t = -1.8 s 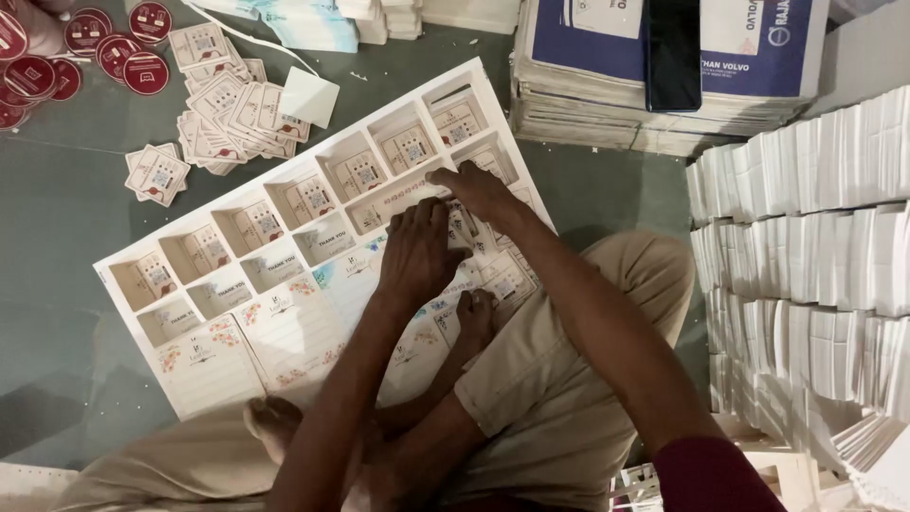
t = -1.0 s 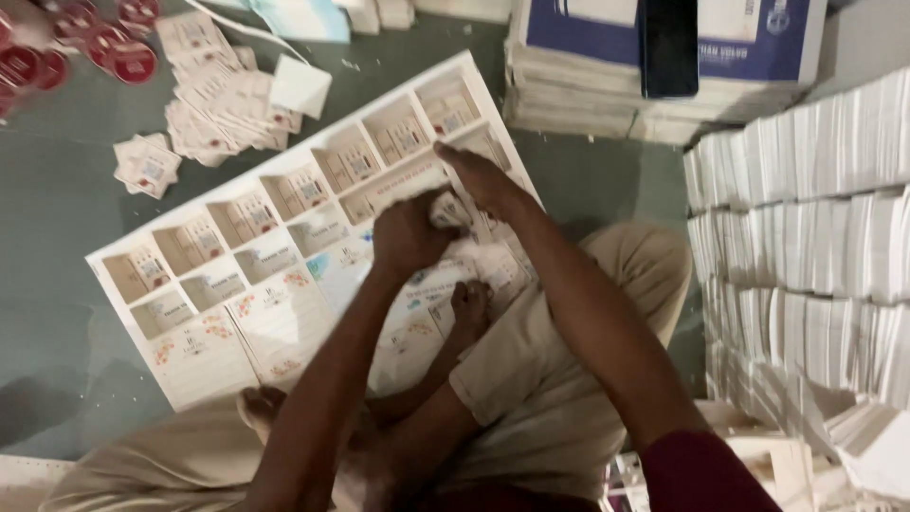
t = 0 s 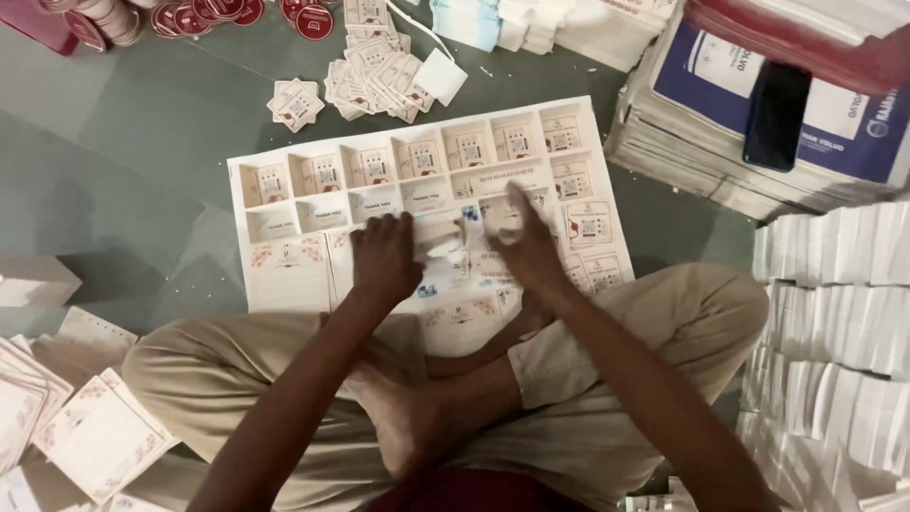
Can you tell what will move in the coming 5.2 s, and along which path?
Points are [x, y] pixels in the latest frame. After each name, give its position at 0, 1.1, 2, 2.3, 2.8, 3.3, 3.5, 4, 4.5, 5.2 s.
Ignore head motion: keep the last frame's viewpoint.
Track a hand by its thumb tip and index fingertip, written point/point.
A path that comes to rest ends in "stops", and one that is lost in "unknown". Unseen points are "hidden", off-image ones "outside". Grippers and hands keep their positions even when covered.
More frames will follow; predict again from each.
stack of blue floral cards: [439, 242] [443, 218] [357, 100] [214, 139] [150, 216] [91, 206] stops
left hand: [415, 263]/[405, 213] [410, 265]/[401, 232] [239, 181]/[272, 187] [243, 196]/[271, 201] [211, 183]/[227, 183] [253, 187]/[262, 190] [317, 198]/[305, 199] [471, 301]/[432, 303] [471, 352]/[449, 352] [443, 325]/[442, 326]
right hand: [485, 238]/[511, 183] [446, 243]/[439, 214] [271, 191]/[274, 170] [118, 200]/[132, 182] [60, 249]/[76, 223] outside [311, 249]/[337, 249] [430, 434]/[463, 419] [480, 438]/[487, 400] [456, 365]/[466, 353]

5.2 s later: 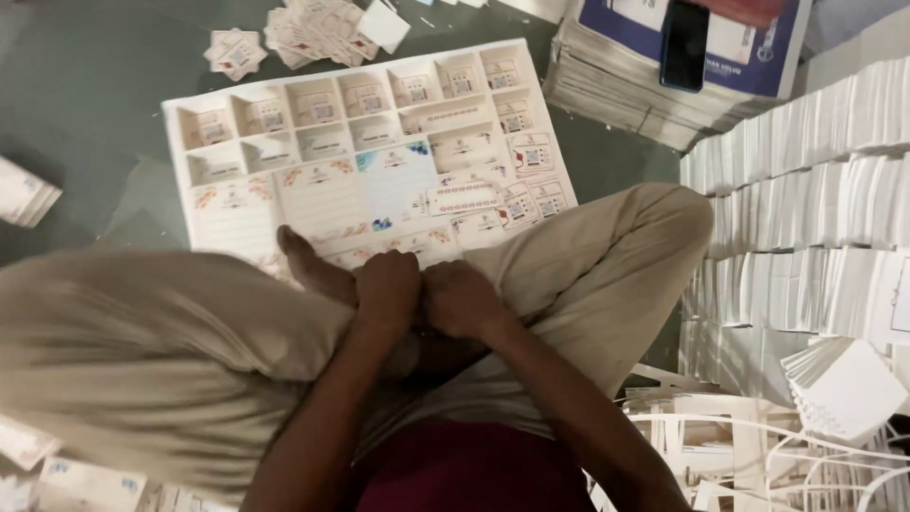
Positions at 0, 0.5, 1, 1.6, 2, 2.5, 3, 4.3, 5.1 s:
left hand: [406, 275]/[404, 277] [471, 209]/[466, 180] [482, 203]/[478, 167] [477, 208]/[464, 180] [492, 188]/[472, 194] [499, 165]/[473, 193] [484, 182]/[468, 200] [457, 186]/[459, 196] [470, 209]/[460, 194]
right hand: [421, 302]/[428, 294] [418, 295]/[418, 280] [520, 140]/[522, 141] [512, 137]/[533, 133] [498, 136]/[524, 139] [495, 137]/[523, 142] [494, 156]/[498, 145] [473, 205]/[457, 190] [508, 165]/[517, 129]

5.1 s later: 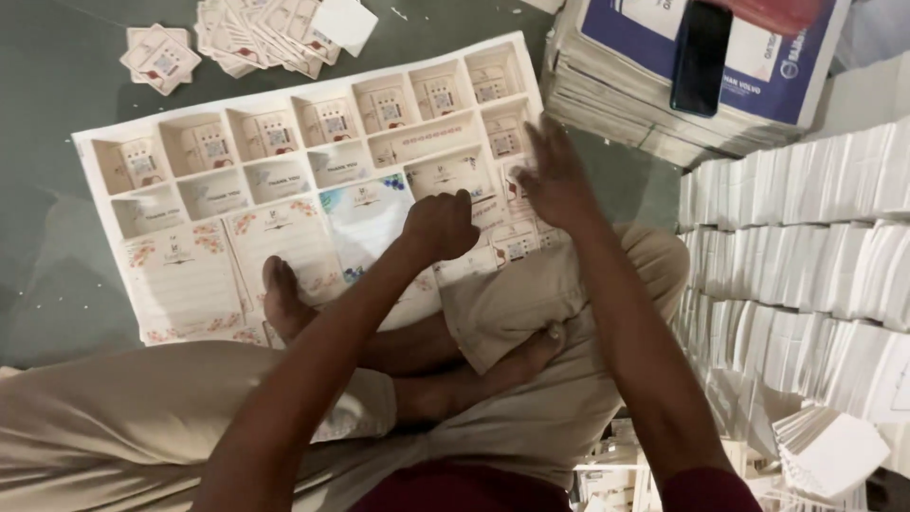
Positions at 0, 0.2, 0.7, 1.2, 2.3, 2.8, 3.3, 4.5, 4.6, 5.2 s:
long tag with pink pattern: [445, 232] [446, 230] [447, 222] [408, 209] [325, 173] [23, 318] outside [4, 324] stops
stack of blue floral cards: hidden [465, 210] [439, 182] [398, 197] hidden hidden hidden [333, 214] [329, 230] [329, 230]
left hand: [466, 228]/[454, 210] [473, 245]/[461, 225] [446, 206]/[434, 195] [388, 223]/[376, 205] [370, 218]/[369, 222] outside [333, 258]/[330, 261] [399, 212]/[398, 178] [479, 219]/[474, 186] [495, 203]/[477, 199]
right hand: [510, 176]/[521, 132] [489, 177]/[507, 133] [496, 174]/[514, 131] [415, 234]/[414, 177] [352, 167]/[347, 153] outside outside [573, 141]/[575, 129] [567, 136]/[577, 121] [585, 127]/[584, 121]

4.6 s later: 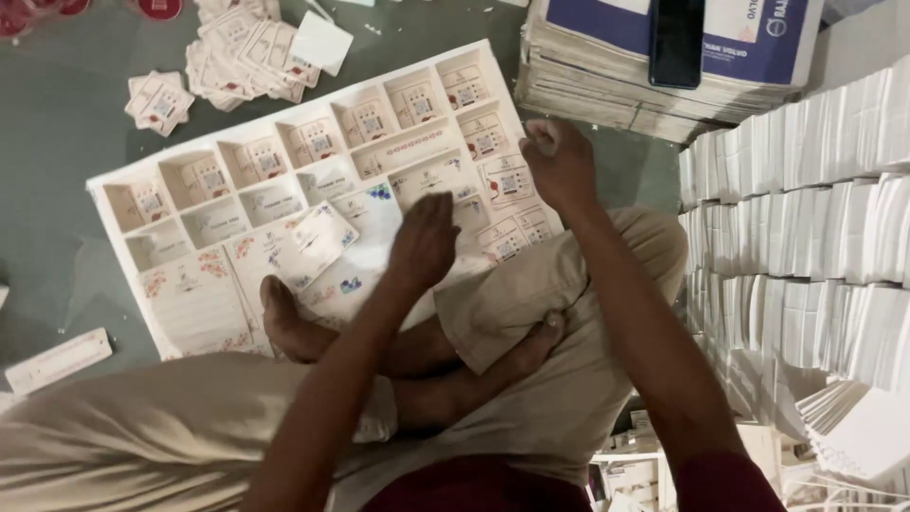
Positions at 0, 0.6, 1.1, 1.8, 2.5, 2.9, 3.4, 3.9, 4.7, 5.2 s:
stack of blue floral cards: hidden hidden [464, 225] [453, 229] [338, 213] [311, 246] [295, 242] [276, 237] stops
square QR code card: hidden hidden hidden hidden [502, 185] [510, 187] [576, 171] [580, 184] [591, 204] [591, 204]
left hand: [453, 230]/[445, 199] [470, 212]/[453, 211] [479, 205]/[456, 225] [459, 230]/[443, 221] [344, 227]/[315, 181] [299, 258]/[276, 240] [313, 265]/[294, 244] [472, 292]/[452, 255] [454, 280]/[440, 244] [459, 278]/[453, 246]
right hand: [525, 140]/[534, 125] [542, 129]/[541, 124] [519, 145]/[522, 138] [474, 241]/[467, 227] [497, 243]/[490, 206] [517, 229]/[508, 209] [626, 165]/[630, 148] [619, 158]/[627, 141] [576, 175]/[589, 168] [422, 396]/[436, 386]

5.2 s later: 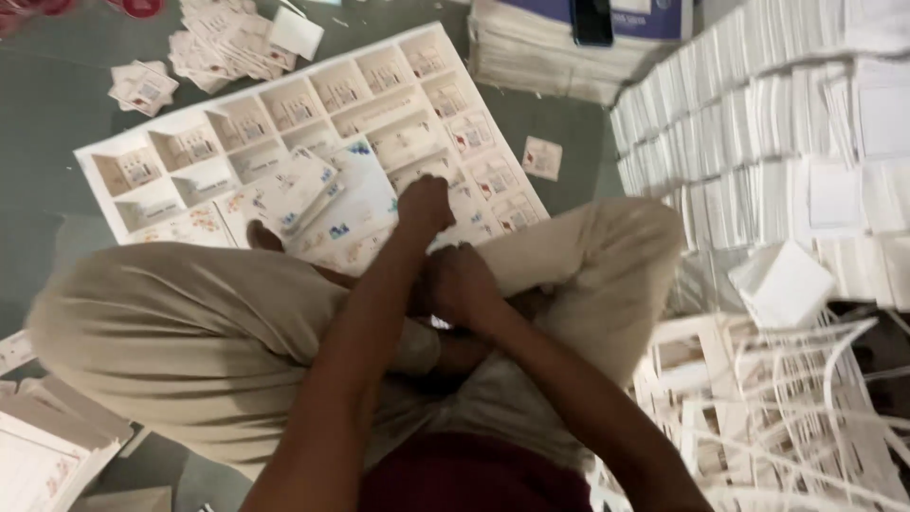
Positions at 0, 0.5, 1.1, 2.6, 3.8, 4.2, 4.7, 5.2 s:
left hand: [443, 222]/[437, 197] [440, 212]/[438, 194] [437, 201]/[441, 194] [448, 215]/[446, 198] [471, 207]/[438, 190] [461, 203]/[459, 205] [472, 174]/[453, 208] [476, 177]/[462, 202]
right hand: [421, 289]/[432, 281] [428, 324]/[440, 318] [409, 315]/[418, 315] [489, 234]/[503, 186] [488, 254]/[499, 193] [486, 257]/[499, 191] [484, 257]/[500, 188] [466, 195]/[466, 205]

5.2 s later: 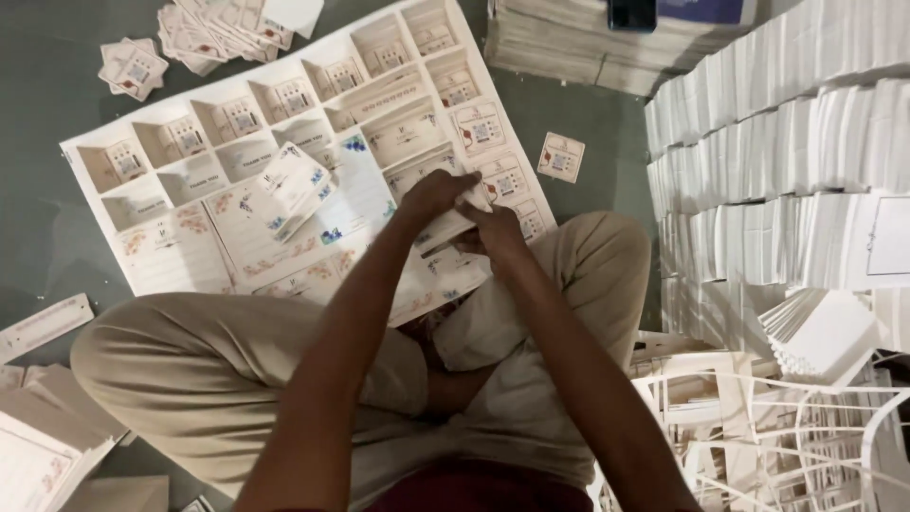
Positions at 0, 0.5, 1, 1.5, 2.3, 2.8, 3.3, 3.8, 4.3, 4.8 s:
stack of blue floral cards: [455, 218] [387, 187] [248, 183] [248, 183] [248, 183] hidden hidden hidden hidden hidden
stack of blue floral cards: hidden hidden hidden hidden [450, 225] [267, 187] [258, 188] stops
left hand: [476, 174]/[462, 199] [456, 175]/[431, 174] [451, 203]/[441, 200] [443, 211]/[433, 195] [443, 231]/[435, 229] [382, 182]/[378, 182] [377, 208]/[373, 193] [449, 201]/[433, 199] [456, 202]/[449, 204] [458, 181]/[450, 192]
right hand: [462, 202]/[464, 210] [412, 175]/[419, 160] [372, 186]/[376, 159] [466, 233]/[449, 219] [477, 193]/[483, 173] [479, 198]/[484, 177] [478, 200]/[483, 181] [486, 191]/[492, 179] [494, 184]/[499, 181] [483, 191]/[493, 182]

